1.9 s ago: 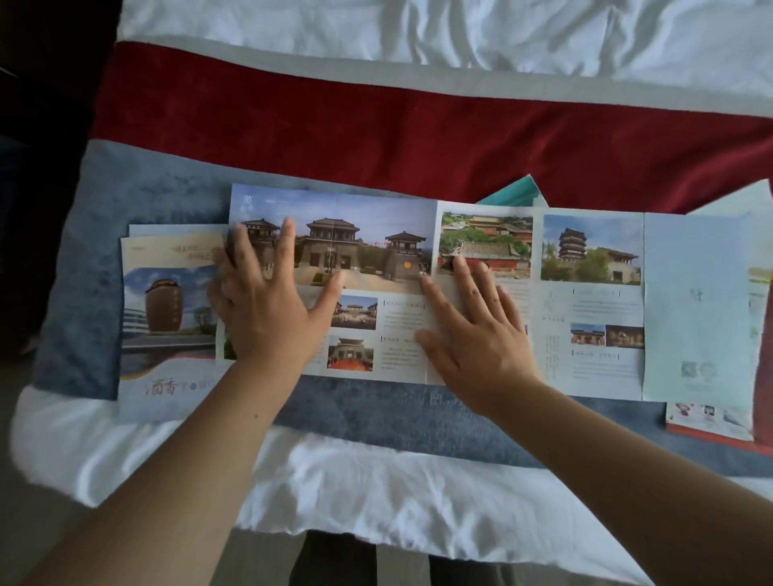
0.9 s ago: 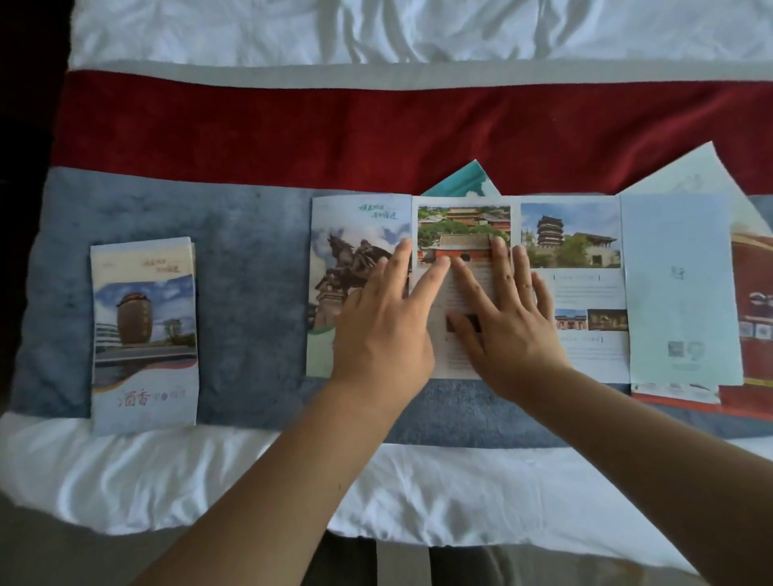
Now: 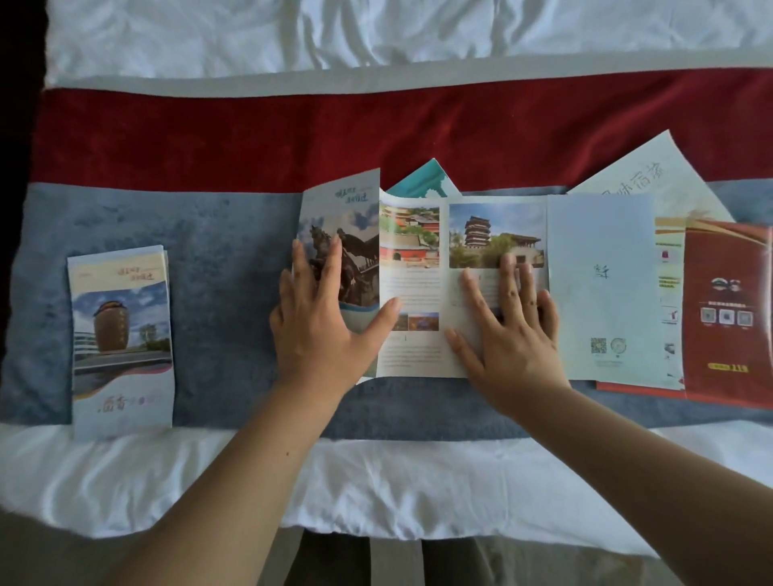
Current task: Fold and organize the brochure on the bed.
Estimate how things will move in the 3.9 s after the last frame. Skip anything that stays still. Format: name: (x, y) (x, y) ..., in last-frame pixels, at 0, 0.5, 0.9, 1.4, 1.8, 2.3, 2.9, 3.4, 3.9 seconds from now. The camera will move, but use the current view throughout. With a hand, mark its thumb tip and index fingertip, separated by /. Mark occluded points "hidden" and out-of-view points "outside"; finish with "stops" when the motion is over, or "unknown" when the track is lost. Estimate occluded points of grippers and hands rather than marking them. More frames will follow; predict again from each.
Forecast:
fold-out brochure with horse statue cover: (481, 284) (495, 289) (534, 294) (557, 294) (564, 295) (604, 304) (582, 304) (416, 280) (431, 283)
left hand: (395, 301)/(329, 237) (457, 309)/(404, 229) (531, 321)/(490, 238) (561, 317)/(503, 250) (567, 329)/(496, 252) (562, 327)/(498, 251) (542, 323)/(481, 247) (366, 308)/(292, 239) (406, 316)/(353, 235)
right hand: (452, 325)/(474, 269) (468, 329)/(477, 277) (523, 340)/(548, 283) (563, 344)/(584, 282) (648, 347)/(652, 277) (665, 350)/(705, 296) (606, 337)/(651, 297) (426, 326)/(442, 275) (422, 333)/(433, 278)

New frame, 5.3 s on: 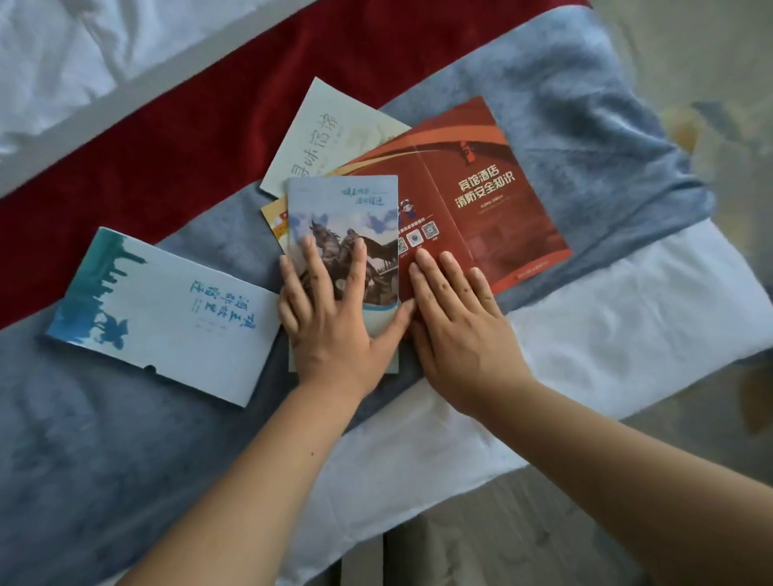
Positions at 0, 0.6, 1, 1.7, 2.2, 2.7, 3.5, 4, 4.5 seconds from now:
fold-out brochure with horse statue cover: (344, 272) (313, 275) (156, 346) outside outside outside outside outside outside
left hand: (405, 298)/(355, 241) (279, 295)/(285, 238) (133, 374)/(116, 329) outside outside outside outside outside (162, 397)/(152, 338)
right hand: (418, 319)/(420, 267) (343, 344)/(350, 289) (203, 411)/(197, 343) outside outside outside outside outside (205, 374)/(189, 316)

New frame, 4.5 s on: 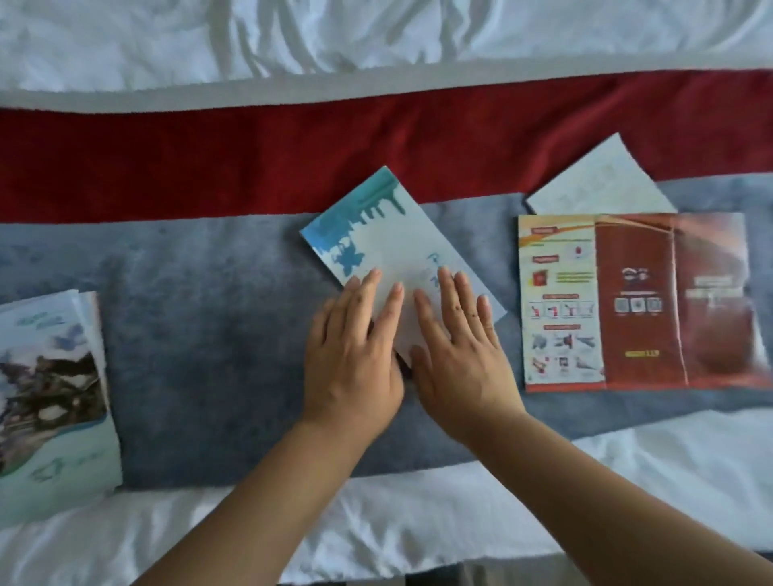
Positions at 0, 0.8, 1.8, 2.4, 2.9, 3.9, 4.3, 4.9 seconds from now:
red tri-fold leaflet: (640, 302) (644, 306) (365, 291) (346, 294) (341, 291) (345, 303) (272, 321) (250, 324)
left hand: (379, 344)/(390, 287) (561, 287)/(580, 264) (276, 288)/(242, 243) (308, 273)/(235, 225) (305, 261)/(222, 218) (279, 303)/(289, 277) (204, 337)/(159, 281) (203, 332)/(149, 292)
right hand: (418, 339)/(426, 282) (567, 347)/(584, 298) (372, 324)/(385, 266) (353, 325)/(366, 267) (345, 318)/(369, 262) (319, 342)/(349, 289) (270, 357)/(286, 300) (233, 355)/(274, 295)

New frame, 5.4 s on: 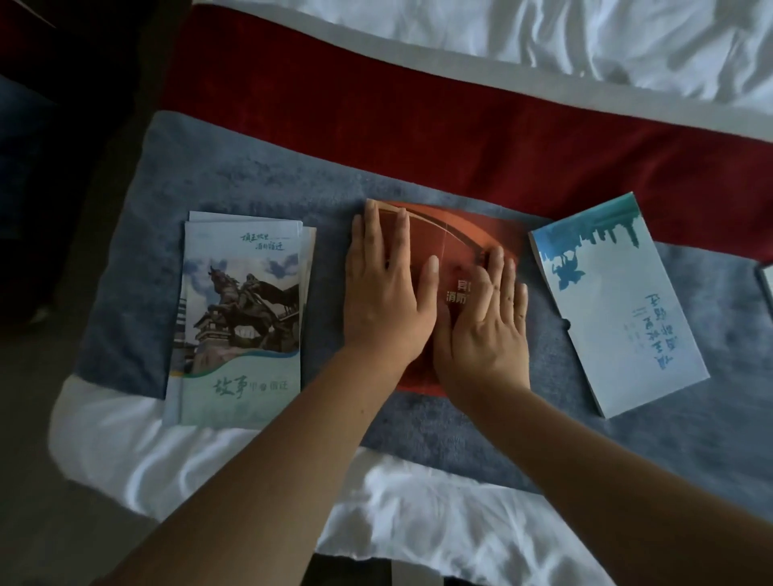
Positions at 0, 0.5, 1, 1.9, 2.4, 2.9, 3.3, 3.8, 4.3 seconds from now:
red tri-fold leaflet: (435, 300) (396, 308) (292, 285) (241, 316) (241, 318) (216, 327) stops
white and teal brochure sleeve: (618, 304) (618, 304) (618, 304) (618, 304) (618, 304) (618, 304) (618, 304) (604, 300) (602, 339)
left hand: (432, 257)/(395, 209) (423, 257)/(417, 220) (274, 266)/(255, 205) (218, 324)/(205, 285) (217, 314)/(209, 284) (438, 324)/(431, 270) (668, 369)/(658, 290) (679, 372)/(693, 323) (705, 295)/(673, 297)
right hand: (449, 299)/(477, 265) (391, 320)/(409, 262) (305, 348)/(323, 284) (235, 342)/(249, 287) (217, 357)/(241, 285) (477, 325)/(492, 270) (707, 368)/(739, 326) outside (768, 350)/outside

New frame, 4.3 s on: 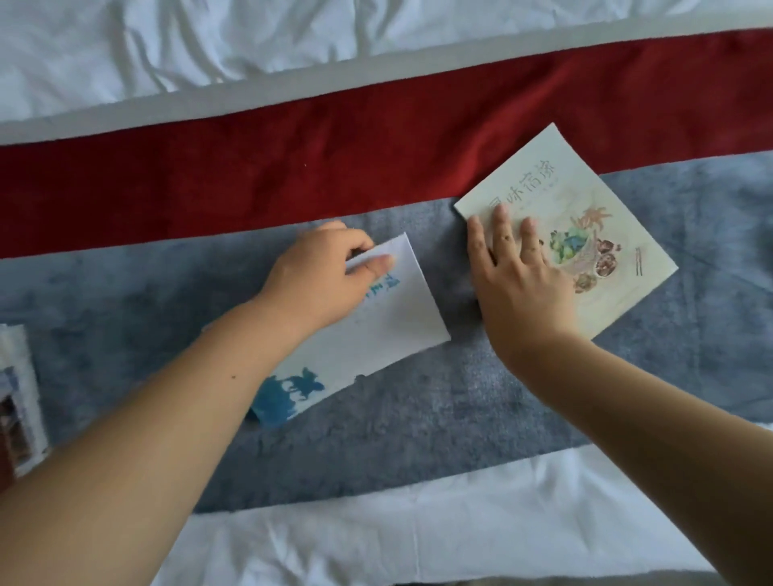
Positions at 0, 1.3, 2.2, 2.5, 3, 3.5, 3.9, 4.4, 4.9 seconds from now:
white and teal brochure sleeve: (332, 329) (196, 284) (192, 284) (188, 293) (187, 296) (182, 296) (194, 295) (199, 291) (131, 313)
cream booklet with food illustration: (565, 238) (353, 288) (352, 274) (356, 261) (330, 257) (320, 257) (288, 276) (266, 280) (205, 293)
left hand: (391, 256)/(365, 269) (279, 309)/(207, 259) (259, 310)/(209, 263) (235, 321)/(210, 276) (232, 324)/(204, 278) (266, 342)/(197, 289) (252, 335)/(184, 287) (216, 338)/(188, 295) (88, 328)/(72, 303)
right hand: (498, 280)/(481, 212) (321, 327)/(373, 255) (365, 303)/(372, 224) (374, 283)/(383, 212) (339, 291)/(368, 219) (299, 332)/(317, 252) (279, 349)/(267, 273) (227, 330)/(233, 277) (157, 363)/(154, 298)

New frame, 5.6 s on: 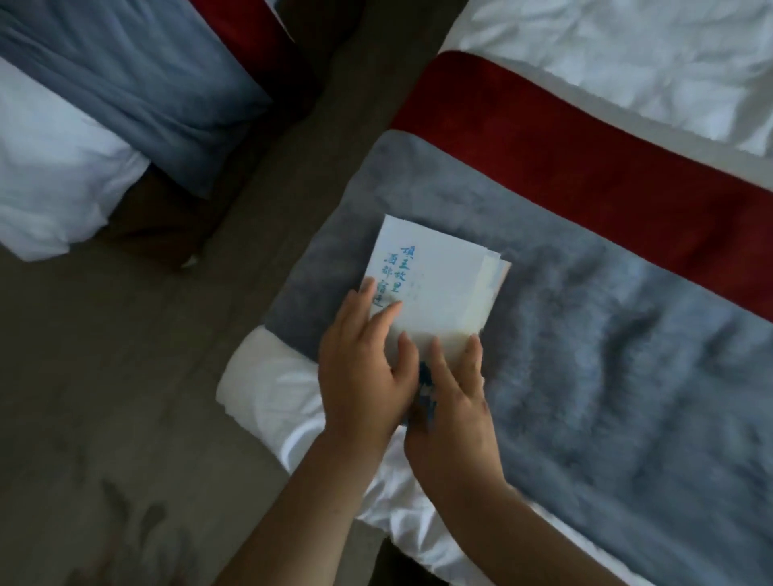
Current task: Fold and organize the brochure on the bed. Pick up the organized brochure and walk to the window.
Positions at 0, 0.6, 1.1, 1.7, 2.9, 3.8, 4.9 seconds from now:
white and teal brochure sleeve: (417, 317) (419, 311) (420, 313) (454, 344) hidden hidden hidden
left hand: (403, 336)/(391, 306) (400, 309)/(399, 284) (403, 310)/(401, 282) (453, 328)/(425, 288) unknown
right hand: (416, 405)/(429, 332) (416, 354)/(431, 302) (415, 358)/(430, 293) (479, 349)/(500, 298) unknown

